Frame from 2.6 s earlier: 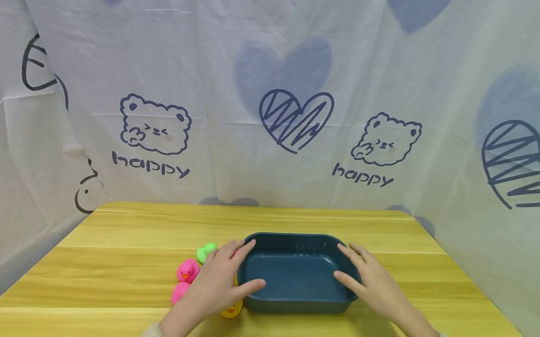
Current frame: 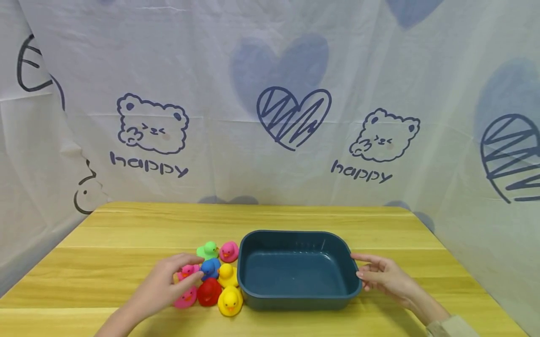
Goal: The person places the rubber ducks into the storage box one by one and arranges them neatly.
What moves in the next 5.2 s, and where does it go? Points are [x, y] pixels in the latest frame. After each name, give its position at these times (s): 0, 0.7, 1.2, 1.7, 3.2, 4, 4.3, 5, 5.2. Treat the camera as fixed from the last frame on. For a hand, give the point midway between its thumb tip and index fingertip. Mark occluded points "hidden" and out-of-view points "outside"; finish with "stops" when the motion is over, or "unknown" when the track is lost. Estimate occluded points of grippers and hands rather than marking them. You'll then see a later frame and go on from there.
pink rubber duck: [186, 297] [186, 297] [186, 297] [184, 297] [180, 297] [190, 281] [196, 277] [221, 268] [231, 264]
left hand: [208, 262] [189, 274] [188, 282] [188, 285] [186, 283] [197, 269] [204, 266] [227, 261] [236, 256]

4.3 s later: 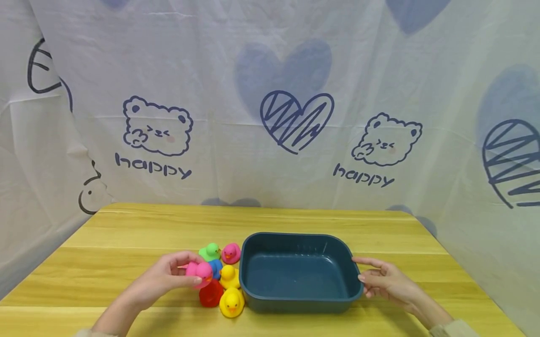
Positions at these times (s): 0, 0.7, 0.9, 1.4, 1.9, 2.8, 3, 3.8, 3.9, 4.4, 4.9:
pink rubber duck: [201, 275] [224, 268] [234, 264] [252, 259] [276, 252] [313, 241] [318, 240] [325, 240] [326, 241] [329, 246] [331, 251]
left hand: [206, 267] [229, 262] [238, 257] [254, 252] [275, 245] [307, 233] [312, 232] [319, 232] [319, 233] [321, 239] [322, 243]

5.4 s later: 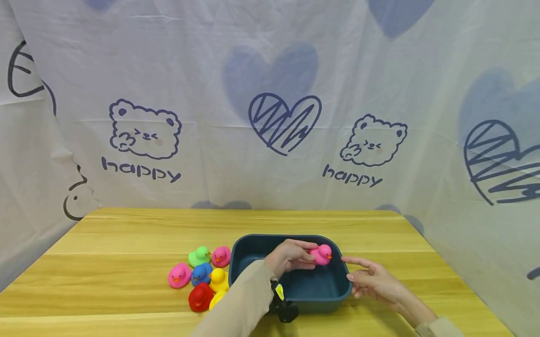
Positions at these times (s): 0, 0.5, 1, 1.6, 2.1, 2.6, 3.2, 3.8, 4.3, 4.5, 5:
left hand: [312, 248] [312, 254] [305, 255] [303, 245] [301, 236] [295, 231] [286, 234] [272, 239] [254, 245] [245, 248] [224, 255]

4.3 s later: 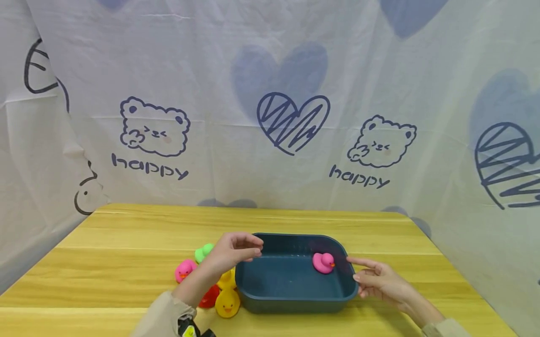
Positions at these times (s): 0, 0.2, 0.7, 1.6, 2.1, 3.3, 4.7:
red rubber duck: [209, 298] [209, 298] [209, 298] [209, 298] [209, 298] [207, 295] [206, 280]
left hand: [261, 243] [252, 246] [231, 253] [206, 272] [207, 279] [210, 283] [208, 273]

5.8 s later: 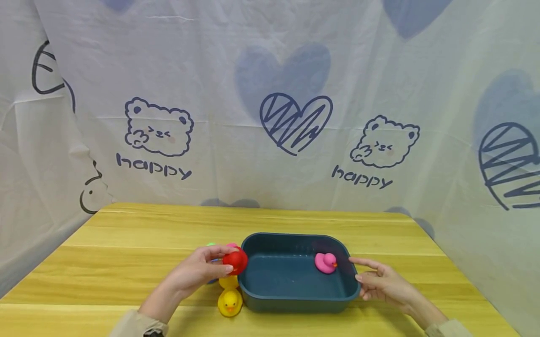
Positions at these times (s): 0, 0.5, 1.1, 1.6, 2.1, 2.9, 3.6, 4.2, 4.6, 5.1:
red rubber duck: [235, 261] [249, 256] [271, 252] [290, 246] [304, 243] [307, 252] [307, 263] stops
left hand: [236, 257] [248, 252] [269, 246] [284, 239] [298, 235] [301, 245] [300, 256] [298, 257] [294, 248] [292, 244]

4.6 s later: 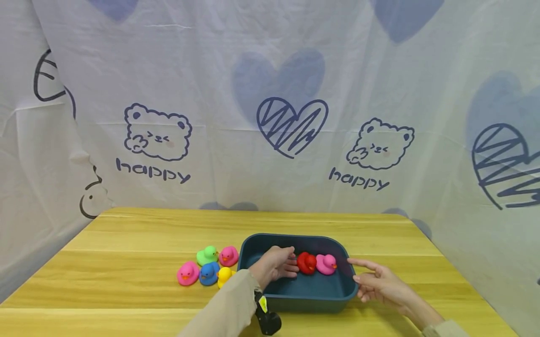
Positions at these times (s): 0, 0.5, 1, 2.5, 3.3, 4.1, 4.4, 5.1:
left hand: [292, 250] [290, 245] [290, 242] [275, 242] [259, 248] [238, 257] [234, 262] [227, 276]

